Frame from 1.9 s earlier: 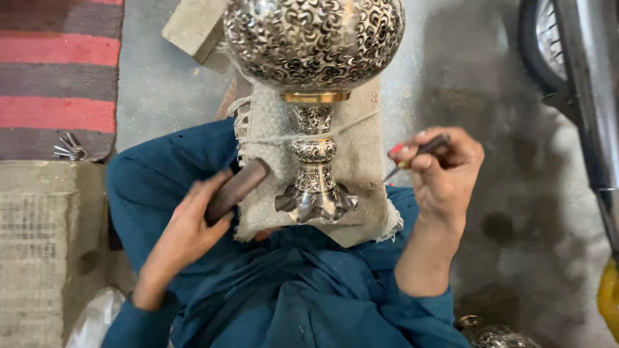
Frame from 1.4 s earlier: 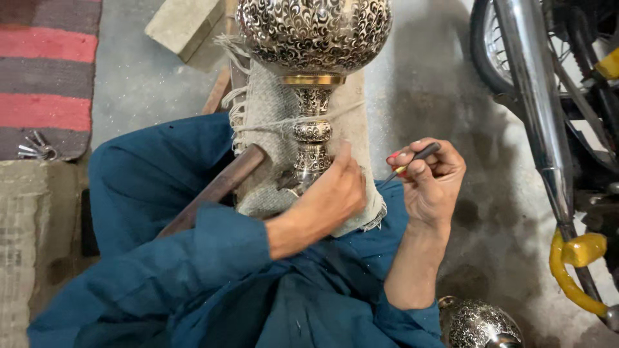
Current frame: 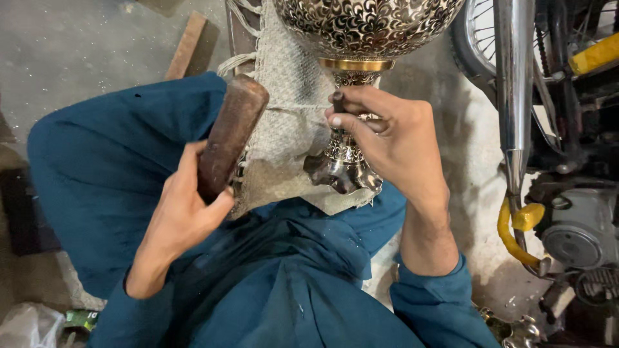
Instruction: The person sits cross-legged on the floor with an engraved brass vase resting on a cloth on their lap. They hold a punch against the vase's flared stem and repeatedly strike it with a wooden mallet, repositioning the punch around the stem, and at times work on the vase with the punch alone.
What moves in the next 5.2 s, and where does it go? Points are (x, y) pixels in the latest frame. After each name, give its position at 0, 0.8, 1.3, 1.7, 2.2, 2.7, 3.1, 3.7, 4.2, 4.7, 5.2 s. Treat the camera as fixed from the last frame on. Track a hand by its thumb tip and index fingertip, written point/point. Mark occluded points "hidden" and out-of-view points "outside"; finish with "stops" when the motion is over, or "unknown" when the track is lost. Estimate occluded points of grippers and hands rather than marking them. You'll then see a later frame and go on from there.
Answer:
dark wooden mallet: (224, 153) (249, 104) (239, 101) (240, 106) (250, 94) (244, 80) (253, 91) (244, 103) (264, 98) (272, 100) (260, 108)
small steel punch: (338, 102) (336, 102) (335, 102) (337, 107) (341, 103) (346, 103) (349, 104) (355, 106) (359, 107) (363, 108) (374, 116)
left hand: (229, 188)/(216, 146) (238, 147)/(235, 63) (226, 138)/(240, 61) (227, 134)/(244, 60) (232, 132)/(245, 54) (233, 130)/(240, 49) (231, 128)/(258, 53) (239, 131)/(271, 53) (251, 136)/(286, 50) (261, 135)/(297, 48) (268, 127)/(313, 54)
right hand: (338, 117)/(338, 91) (335, 117)/(339, 97) (332, 118)/(336, 97) (336, 118)/(342, 99) (341, 119)/(345, 100) (343, 120)/(349, 97) (347, 123)/(352, 100) (354, 121)/(359, 99) (358, 123)/(361, 100) (364, 124)/(364, 102) (373, 124)/(371, 106)

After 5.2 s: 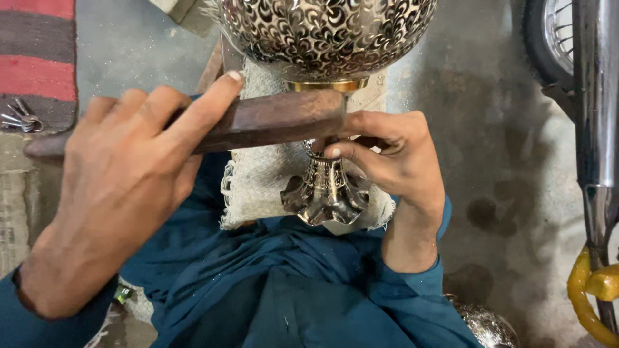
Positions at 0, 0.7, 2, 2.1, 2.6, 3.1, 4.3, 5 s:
dark wooden mallet: (208, 129) (215, 127) (213, 190) (221, 190) (198, 209) (198, 209) (201, 172) (196, 135)
small steel punch: (329, 141) (338, 140) (409, 147) (408, 159) (432, 188) (359, 131) (295, 132) (290, 136)
left hand: (199, 150)/(224, 78) (206, 155)/(238, 72) (214, 220)/(212, 166) (236, 216)/(229, 163) (361, 213)/(361, 198) (341, 218)/(350, 217) (201, 212)/(195, 162) (188, 164)/(177, 98)
right hand: (329, 150)/(325, 129) (339, 151)/(337, 130) (407, 148)/(414, 130) (406, 161)/(413, 141) (429, 188)/(439, 168) (357, 141)/(362, 113) (294, 145)/(293, 119) (290, 146)/(289, 128)

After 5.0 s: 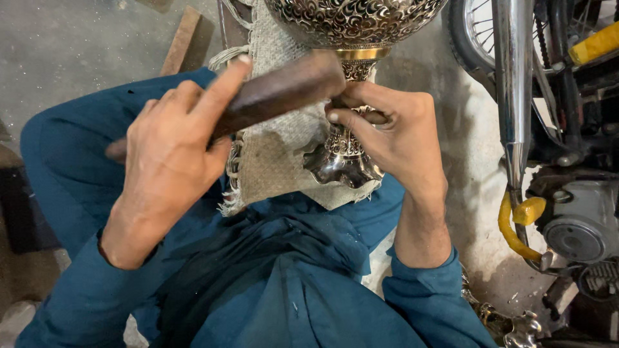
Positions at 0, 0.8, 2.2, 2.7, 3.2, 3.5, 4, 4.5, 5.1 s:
dark wooden mallet: (247, 103) (254, 82) (279, 80) (246, 85) (166, 205) (218, 230) (202, 137) (234, 144) (224, 197)
small steel punch: (337, 102) (338, 96) (355, 98) (418, 95) (372, 127) (370, 129) (357, 120) (349, 118) (422, 135)
left hand: (227, 137)/(240, 62) (227, 131)/(237, 53) (229, 118)/(264, 50) (221, 138)/(217, 64) (272, 173)/(237, 150) (275, 174)/(259, 152) (227, 189)/(209, 159) (230, 185)/(218, 147) (216, 224)/(213, 187)
right hand: (336, 112)/(336, 94) (339, 112)/(342, 91) (353, 115)/(356, 92) (407, 98)/(409, 84) (368, 135)/(371, 114) (366, 136)/(371, 114) (351, 133)/(354, 108) (344, 131)/(349, 105) (421, 141)/(418, 134)

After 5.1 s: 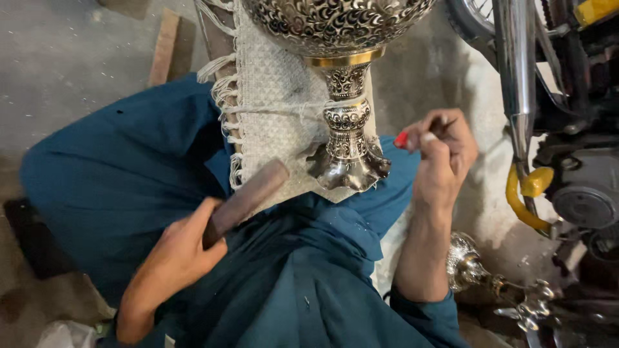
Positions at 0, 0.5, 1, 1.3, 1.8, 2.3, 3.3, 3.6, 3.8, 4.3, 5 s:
dark wooden mallet: (232, 213) (265, 315) (265, 315) (265, 315) (254, 266) (215, 278) (247, 260) (249, 266) (246, 268) (250, 266) (254, 261)
small steel punch: (426, 130) hidden hidden hidden (395, 231) (341, 216) (339, 207) stops
engraved brass vase: (342, 35) (337, 25) (337, 103) (330, 123) (342, 163) stops
left hand: (227, 239)/(219, 201) (325, 222)/(331, 186) (321, 230)/(346, 216) (318, 243)/(339, 219) (244, 280)/(221, 253) (234, 268)/(215, 254) (243, 262)/(237, 226) (243, 267)/(238, 227) (237, 266)/(231, 224) (237, 245)/(241, 213) (229, 211)/(269, 188)
right hand: (424, 137)/(421, 130) (379, 171)/(374, 143) (371, 219)/(364, 198) (358, 217)/(353, 196) (386, 234)/(385, 223) (336, 223)/(335, 208) (332, 212)/(338, 197) (333, 211)/(335, 199) (334, 208)/(336, 196) (333, 210)/(339, 195) (329, 210)/(341, 200)

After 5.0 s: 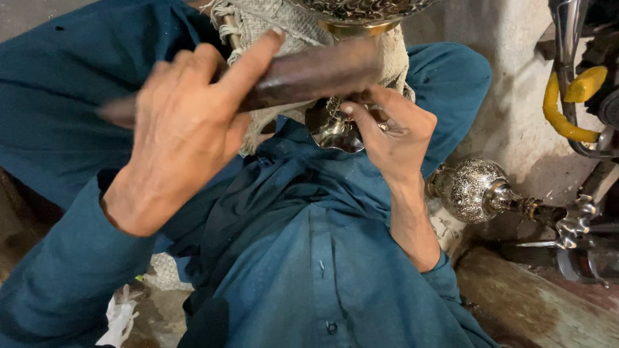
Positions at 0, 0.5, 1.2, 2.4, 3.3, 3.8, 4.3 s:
dark wooden mallet: (261, 85) (277, 80) (273, 76) (285, 92) (288, 94) (291, 97) (303, 97)
left hand: (227, 94)/(273, 42) (249, 122)/(267, 29) (242, 108)/(276, 34) (260, 114)/(279, 39) (257, 122)/(282, 56) (257, 124)/(284, 59) (264, 123)/(286, 58)
right hand: (348, 107)/(362, 89) (351, 104)/(360, 80) (350, 105)/(364, 85) (355, 107)/(366, 87) (360, 108)/(369, 89) stops

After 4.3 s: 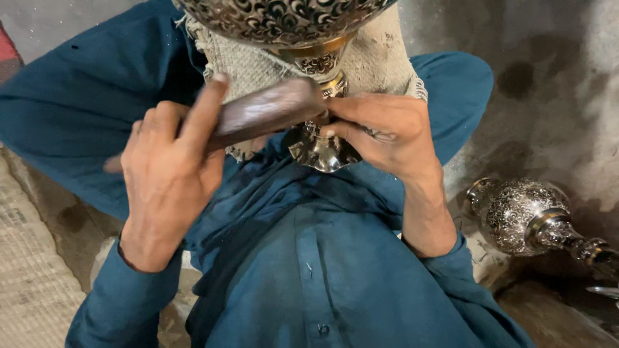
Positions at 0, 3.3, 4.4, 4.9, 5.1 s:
dark wooden mallet: (230, 123) (205, 206) (159, 170) (129, 150) (120, 144)
small steel punch: (324, 118) hidden (306, 114) stops
left hand: (214, 142)/(217, 81) outside (197, 194)/(172, 151) (172, 165)/(164, 96) (174, 157)/(159, 81)
right hand: (325, 130)/(329, 104) outside (305, 125)/(302, 100) (307, 125)/(311, 101) (306, 126)/(310, 104)

